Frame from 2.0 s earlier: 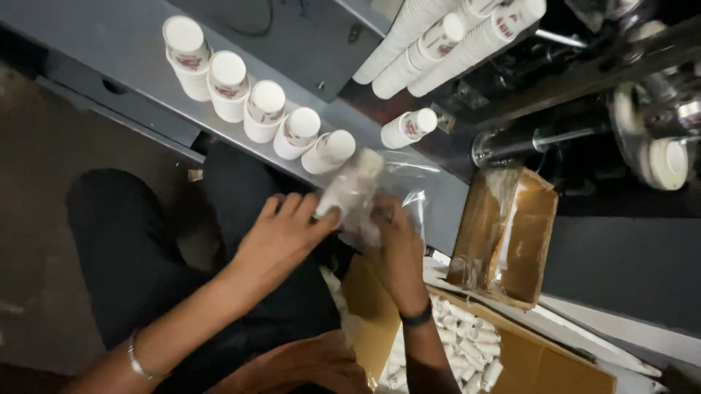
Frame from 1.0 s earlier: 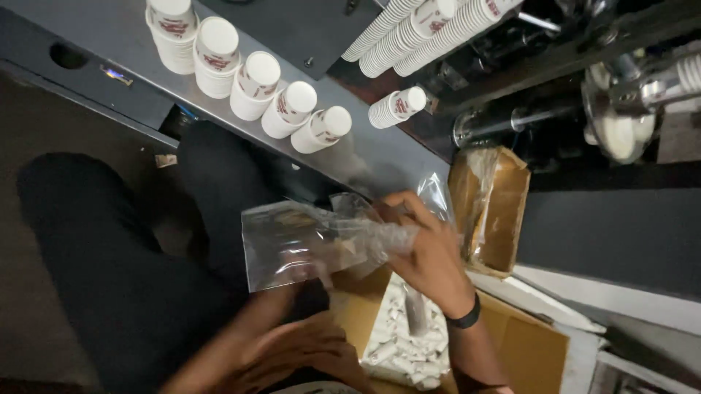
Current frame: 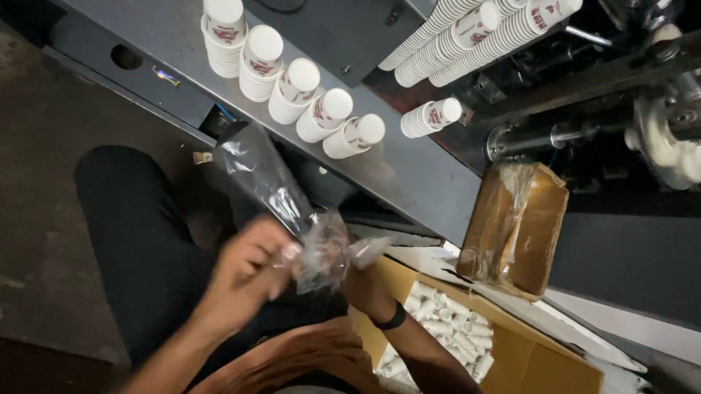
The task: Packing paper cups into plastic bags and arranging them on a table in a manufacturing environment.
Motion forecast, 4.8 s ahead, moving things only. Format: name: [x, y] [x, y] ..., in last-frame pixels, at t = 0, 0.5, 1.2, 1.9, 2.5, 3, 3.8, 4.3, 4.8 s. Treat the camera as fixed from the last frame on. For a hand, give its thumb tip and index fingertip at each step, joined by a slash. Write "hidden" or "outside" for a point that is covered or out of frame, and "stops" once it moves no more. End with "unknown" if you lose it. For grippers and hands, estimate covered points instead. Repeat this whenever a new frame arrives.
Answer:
short stack of paper cups: [355, 136] [355, 136] [312, 294] hidden hidden hidden hidden hidden hidden
short stack of paper cups: [324, 115] [324, 115] [324, 115] [324, 115] [324, 115] [324, 115] [289, 268] [391, 347] hidden
bundle of clear plastic bags: [359, 254] [437, 138] [387, 252] [374, 239] [361, 265] [385, 202] [389, 226] [360, 257] [322, 267]
clear plastic bag: [274, 197] [349, 148] [314, 274] hidden hidden hidden hidden hidden hidden
clear plastic bag: hidden hidden hidden [304, 257] [284, 215] [295, 175] [300, 252] [391, 347] hidden
left hand: [279, 244]/[275, 241] [334, 195]/[352, 177] [305, 275]/[312, 233] [270, 248]/[279, 252] [300, 267]/[287, 261] [294, 217]/[292, 205] [292, 264]/[307, 234] [328, 314]/[332, 296] [309, 291]/[291, 257]
right hand: [337, 270]/[332, 259] [392, 163]/[387, 130] [303, 288]/[304, 248] [341, 277]/[329, 244] [343, 261]/[337, 259] [360, 199]/[355, 189] [310, 227]/[309, 222] [320, 321]/[332, 231] [293, 324]/[312, 236]

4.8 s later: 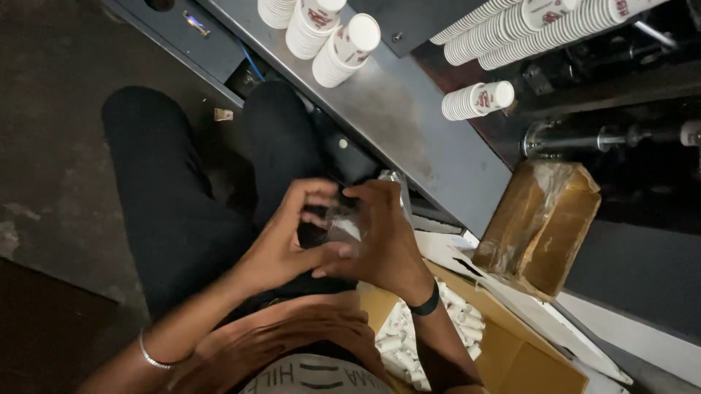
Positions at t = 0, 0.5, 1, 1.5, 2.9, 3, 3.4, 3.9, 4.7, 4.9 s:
short stack of paper cups: [313, 26] [313, 26] [313, 26] [313, 26] [313, 26] [313, 26] [313, 26] [313, 26] [328, 17] [311, 66]
bundle of clear plastic bags: [356, 221] [339, 241] [370, 237] [371, 191] [424, 202] [410, 206] [378, 218] [385, 214] [404, 58] [361, 92]
clear plastic bag: [329, 222] [318, 239] [291, 175] [335, 184] [456, 289] hidden hidden hidden hidden hidden
clear plastic bag: hidden hidden hidden hidden hidden hidden [316, 209] [316, 181] [359, 10] [313, 76]
left hand: [343, 240]/[329, 204] [308, 234]/[267, 245] [314, 238]/[303, 238] [314, 188]/[319, 170] [345, 235]/[349, 238] [364, 224]/[369, 219] [320, 213]/[307, 218] [313, 218]/[302, 215] [280, 73]/[308, 37] [279, 98]/[280, 66]
right hand: [319, 272]/[351, 188] [329, 274]/[314, 240] [364, 223]/[358, 217] [361, 213]/[347, 191] [388, 238]/[411, 160] [376, 245]/[398, 166] [347, 234]/[353, 217] [318, 246]/[326, 227] [328, 66]/[333, 30] [302, 128]/[295, 110]

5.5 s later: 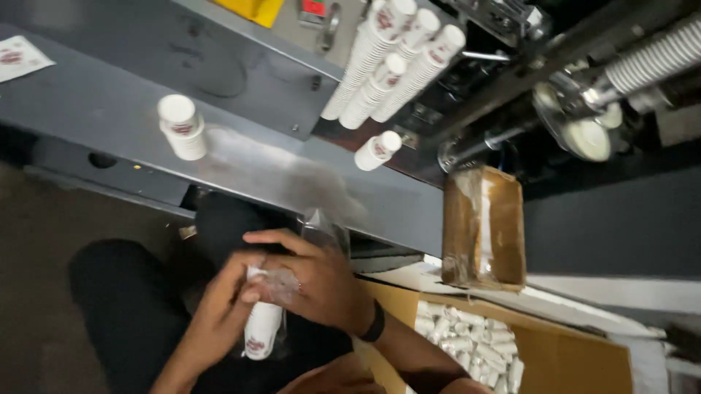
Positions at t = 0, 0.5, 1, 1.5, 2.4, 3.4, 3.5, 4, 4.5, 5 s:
short stack of paper cups: [263, 320] [482, 334] hidden hidden hidden hidden hidden hidden hidden hidden
small stack of paper cups: [378, 151] [378, 151] [378, 151] [368, 153] [383, 84] hidden hidden hidden hidden hidden
bundle of clear plastic bags: [312, 252] [673, 56] hidden hidden [429, 102] [233, 176] [237, 183] [278, 184] [293, 192] [305, 198]
clear plastic bag: [268, 310] [482, 334] hidden hidden hidden hidden hidden hidden hidden hidden
long stack of paper cups: [652, 60] [685, 27] [664, 72] [414, 167] [447, 65] hidden hidden hidden hidden hidden
long stack of paper cups: [372, 91] [372, 91] [372, 91] [372, 91] [372, 91] [312, 131] [314, 129] [348, 133] [338, 151] hidden
short stack of paper cups: hidden hidden hidden hidden hidden hidden hidden hidden [239, 204] [237, 183]
left hand: [258, 281]/[258, 261] [317, 336]/[326, 323] [253, 204]/[209, 130] [292, 180]/[315, 166] [340, 208]/[325, 191] [237, 190]/[179, 179] [234, 190]/[172, 180] [270, 209]/[206, 200] [274, 209]/[227, 197] [293, 213]/[252, 201]
right hand: [257, 284]/[257, 260] [662, 54]/outside [496, 123]/[543, 60] [370, 174]/[387, 151] [382, 91]/[401, 78] [198, 185]/[200, 135] [209, 191]/[204, 146] [246, 202]/[243, 146] [261, 206]/[259, 155] [273, 213]/[274, 171]

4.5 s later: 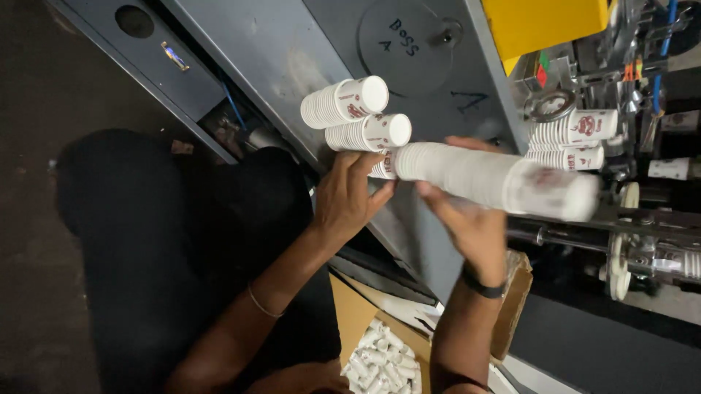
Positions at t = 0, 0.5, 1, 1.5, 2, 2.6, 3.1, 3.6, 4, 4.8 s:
bundle of clear plastic bags: [463, 198] [454, 205] [504, 235] [510, 238] [429, 255] [400, 251] [376, 281] [504, 209] [342, 354] [474, 324]
short stack of paper cups: [378, 165] [394, 146] stops
short stack of paper cups: hidden [395, 178] [408, 177] [409, 180] [400, 169] [400, 169] [400, 169] [402, 180] [375, 278] [291, 269]
small stack of paper cups: hidden [440, 180] [505, 201] [513, 204] [468, 165] stops
clear plastic bag: hidden hidden hidden hidden hidden [347, 236] [326, 234] [431, 208] [395, 274] [309, 277]
left hand: [392, 186]/[377, 154] [397, 197]/[388, 169] [408, 199]/[391, 170] [406, 202]/[392, 172] [398, 276]/[407, 251] [312, 277]/[309, 286] [345, 278]/[338, 282] [394, 228]/[417, 217] [355, 274]/[348, 254] [307, 284]/[304, 276]
right hand: [419, 189]/[453, 146] [412, 198]/[436, 161] [481, 202]/[520, 183] [462, 196]/[509, 184] [399, 251]/[436, 221] [357, 259]/[363, 247] [354, 279]/[335, 275] [449, 213]/[450, 196] [337, 326]/[349, 314] [435, 349]/[469, 291]

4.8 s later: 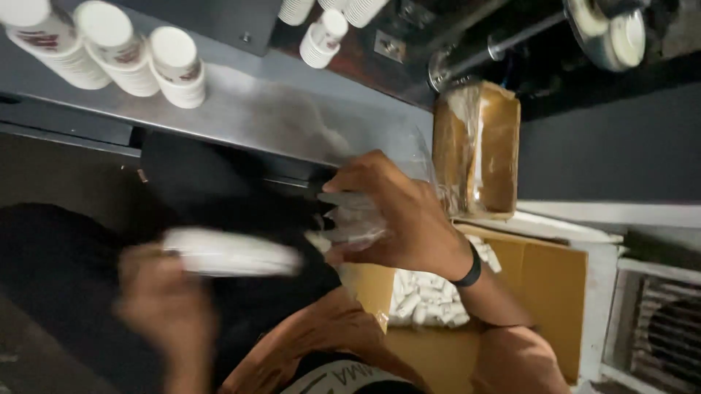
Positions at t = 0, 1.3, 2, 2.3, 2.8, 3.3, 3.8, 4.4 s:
bundle of clear plastic bags: [361, 219] [262, 212] [289, 143] [259, 175] [331, 204] [321, 197] [264, 241] [194, 57]
short stack of paper cups: [116, 49] [116, 49] [116, 49] [116, 49] [116, 49] [116, 49] [116, 49] [132, 36]
short stack of paper cups: [177, 67] [177, 67] [211, 146] [176, 232] [316, 244] hidden hidden hidden
clear plastic bag: hidden [187, 192] [214, 130] [182, 230] [316, 244] hidden hidden hidden
clear plastic bag: hidden hidden hidden hidden hidden [286, 236] [197, 220] [154, 69]
left hand: [229, 262]/[227, 256] [209, 241]/[210, 240] [193, 203]/[194, 174] [215, 242]/[217, 210] [300, 248]/[303, 240] [264, 237]/[271, 250] [210, 234]/[203, 231] [128, 104]/[130, 61]
right hand: [332, 266]/[331, 187] [248, 246]/[253, 250] [231, 202]/[237, 191] [178, 253]/[183, 241] [290, 251]/[290, 181] [283, 207]/[302, 199] [247, 254]/[249, 254] [170, 40]/[144, 5]

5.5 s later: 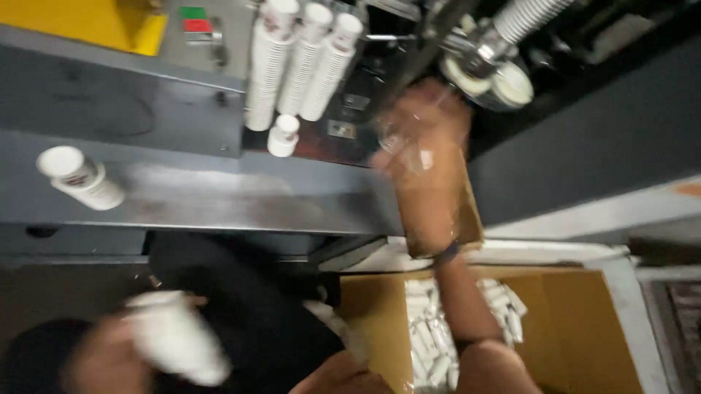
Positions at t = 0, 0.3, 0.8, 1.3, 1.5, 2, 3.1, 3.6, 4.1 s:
bundle of clear plastic bags: [414, 148] [523, 68] hidden hidden hidden hidden hidden hidden hidden
short stack of paper cups: [177, 337] [388, 334] hidden hidden hidden hidden hidden hidden hidden
small stack of paper cups: [283, 136] [283, 136] [283, 136] [286, 156] [280, 161] hidden hidden hidden hidden
clear plastic bag: [177, 337] [388, 334] hidden hidden hidden hidden hidden hidden hidden
long stack of paper cups: [528, 16] [515, 51] [327, 161] [296, 135] [289, 151] [277, 112] [132, 195] [154, 161] [184, 187]
left hand: [229, 373]/[237, 362] [307, 358]/[332, 360] [179, 254]/[163, 204] [200, 227]/[230, 217] [214, 225]/[233, 222] [254, 227]/[210, 201] [197, 230]/[143, 230] [219, 231]/[155, 232] [232, 231]/[186, 225]
right hand: [410, 141]/[418, 116] [506, 63]/[556, 34] [323, 194]/[320, 148] [279, 153]/[292, 129] [273, 164]/[286, 138] [288, 91]/[300, 73] [153, 214]/[157, 159] [191, 209]/[189, 159] [215, 213]/[225, 160]

